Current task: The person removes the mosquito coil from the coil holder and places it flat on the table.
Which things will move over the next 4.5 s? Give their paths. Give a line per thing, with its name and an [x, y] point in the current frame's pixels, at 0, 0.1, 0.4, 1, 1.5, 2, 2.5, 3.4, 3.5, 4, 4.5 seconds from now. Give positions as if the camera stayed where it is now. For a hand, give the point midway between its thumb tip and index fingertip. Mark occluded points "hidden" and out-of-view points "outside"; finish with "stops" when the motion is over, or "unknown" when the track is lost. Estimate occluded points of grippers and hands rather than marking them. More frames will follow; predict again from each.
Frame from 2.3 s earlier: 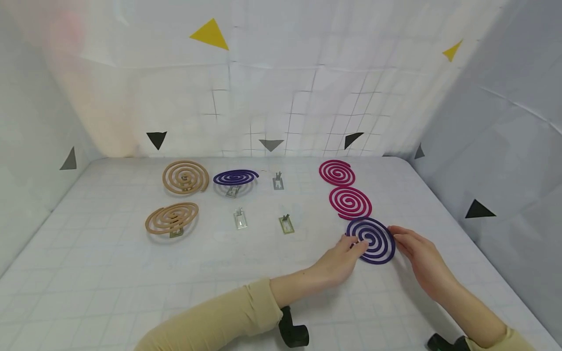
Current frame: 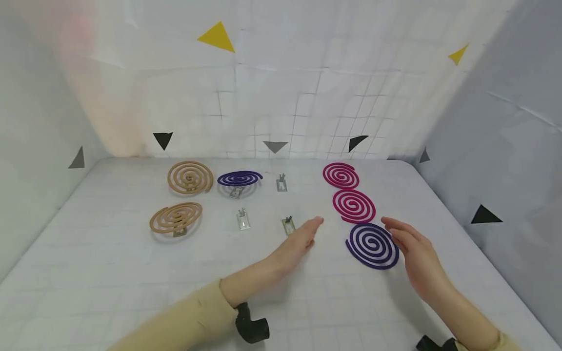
left hand: [327, 218] [316, 213] [274, 199] [226, 181] [216, 173] [221, 165] [221, 167] [220, 170] unknown
right hand: [394, 221] [390, 218] [362, 208] [312, 188] [291, 174] [280, 164] [279, 163] [270, 172] stops

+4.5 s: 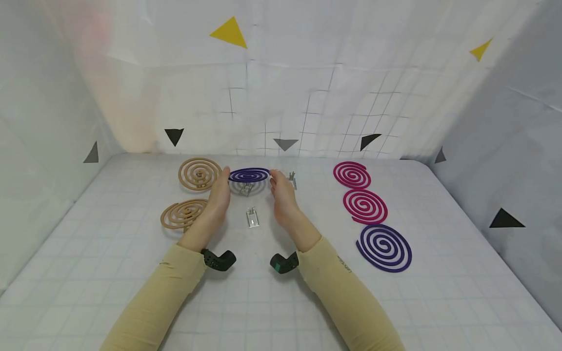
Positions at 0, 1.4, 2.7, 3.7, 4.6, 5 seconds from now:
purple mosquito coil: [249, 175] [249, 171] [264, 167] [298, 166] [335, 166] [356, 168]
left hand: [230, 167] [229, 164] [243, 164] [281, 162] [321, 164] [344, 162]
right hand: [277, 171] [281, 168] [296, 164] [332, 163] [371, 165] [393, 164]

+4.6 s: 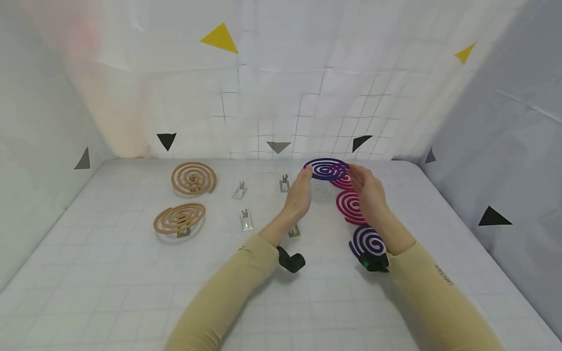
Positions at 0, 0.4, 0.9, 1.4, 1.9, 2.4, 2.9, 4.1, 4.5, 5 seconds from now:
purple mosquito coil: [327, 169] [347, 169] [373, 174] [388, 182] [389, 184] [387, 181] [384, 179] stops
left hand: [313, 166] [336, 164] [364, 167] [380, 173] [383, 173] [381, 169] [382, 169] [365, 174] [319, 180] [248, 196]
right hand: [362, 166] [383, 165] [409, 168] unknown

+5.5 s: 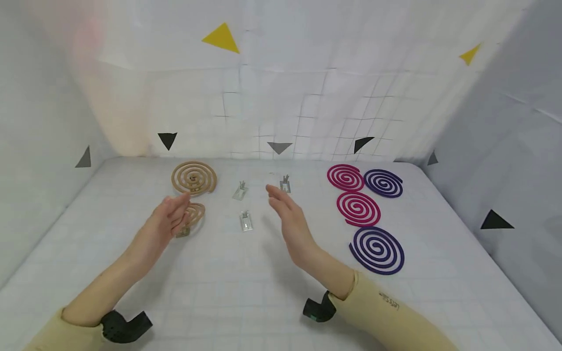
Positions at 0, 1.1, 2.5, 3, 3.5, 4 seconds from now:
tan mosquito coil: [184, 217] [184, 217] [179, 218] [178, 217] [184, 212] [207, 191]
left hand: [186, 196] [146, 202] [148, 207] [144, 205] [150, 200] [181, 178]
right hand: [274, 191] [216, 201] [212, 205] [211, 204] [215, 198] [241, 181]

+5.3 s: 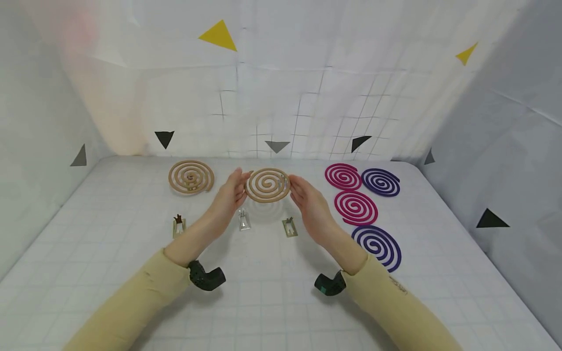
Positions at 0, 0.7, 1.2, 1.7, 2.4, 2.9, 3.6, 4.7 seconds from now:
tan mosquito coil: [268, 185] [292, 188] [323, 190] [356, 190] [381, 192] [395, 198] [400, 208] [399, 213]
left hand: [251, 172] [280, 174] [313, 177] [346, 172] [372, 177] [384, 180] [389, 187] [392, 189]
right hand: [299, 177] [326, 182] [360, 182] [393, 180] [418, 182] [432, 186] [437, 193] [431, 196]

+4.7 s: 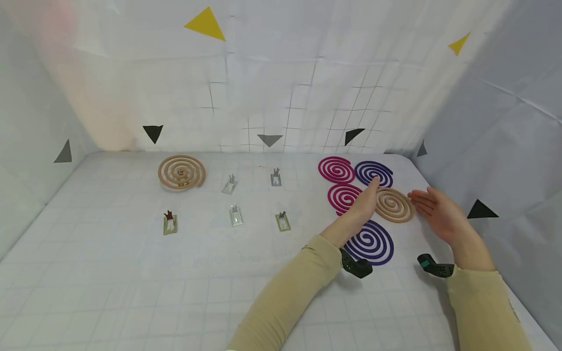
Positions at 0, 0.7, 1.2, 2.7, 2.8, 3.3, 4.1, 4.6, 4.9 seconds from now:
left hand: [385, 181] [382, 181] [349, 177] [154, 163] [152, 163] unknown
right hand: [423, 188] [423, 186] [424, 171] [265, 161] [255, 162] [226, 161] [214, 161] [214, 167] [213, 167]

